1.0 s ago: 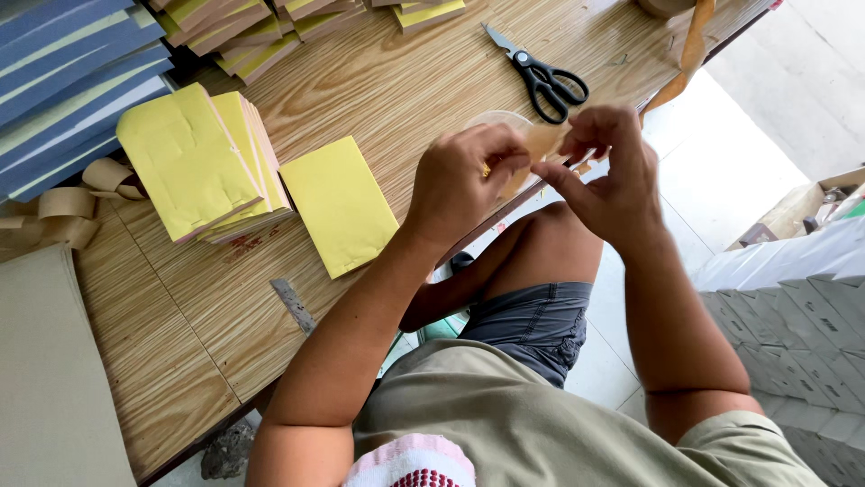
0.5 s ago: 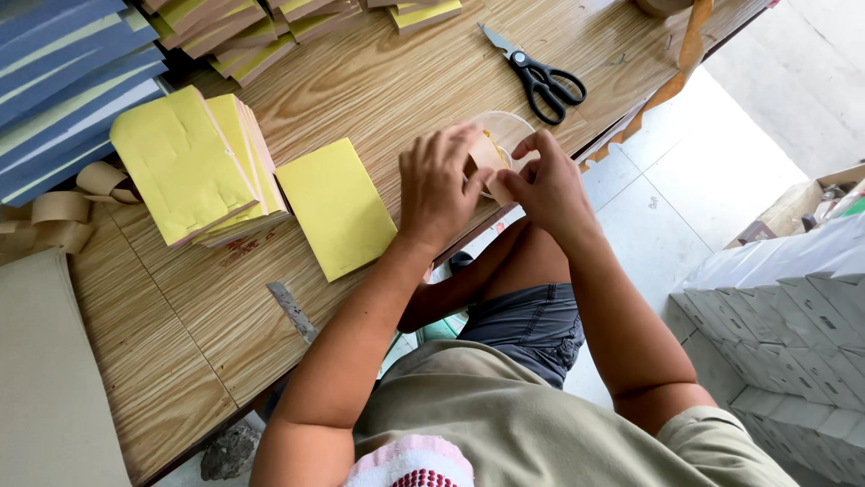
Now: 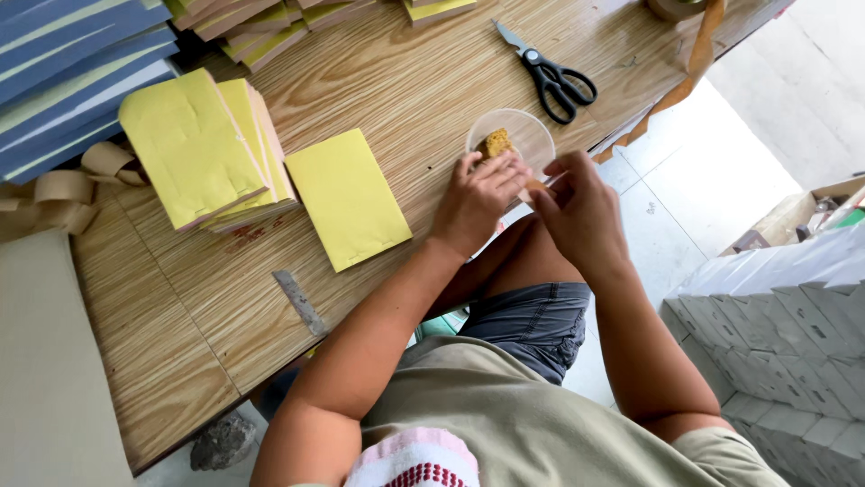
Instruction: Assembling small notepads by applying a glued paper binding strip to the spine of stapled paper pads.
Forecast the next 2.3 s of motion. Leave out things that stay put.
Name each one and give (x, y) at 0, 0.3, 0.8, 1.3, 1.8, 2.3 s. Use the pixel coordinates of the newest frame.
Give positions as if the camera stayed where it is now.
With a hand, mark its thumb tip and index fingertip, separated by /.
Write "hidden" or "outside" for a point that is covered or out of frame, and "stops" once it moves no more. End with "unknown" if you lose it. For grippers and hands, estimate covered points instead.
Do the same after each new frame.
brown paper binding strip: (528, 187) (509, 206) (385, 273) (379, 260) (376, 254) (375, 252)
left hand: (509, 191)/(530, 172) (511, 224)/(495, 169) (354, 280)/(351, 285) (341, 270)/(335, 274) (336, 262)/(328, 264) (335, 263)/(328, 263)
right hand: (537, 195)/(550, 172) (551, 210)/(567, 195) (414, 258)/(420, 236) (405, 238)/(415, 217) (400, 230)/(414, 210) (396, 230)/(412, 209)

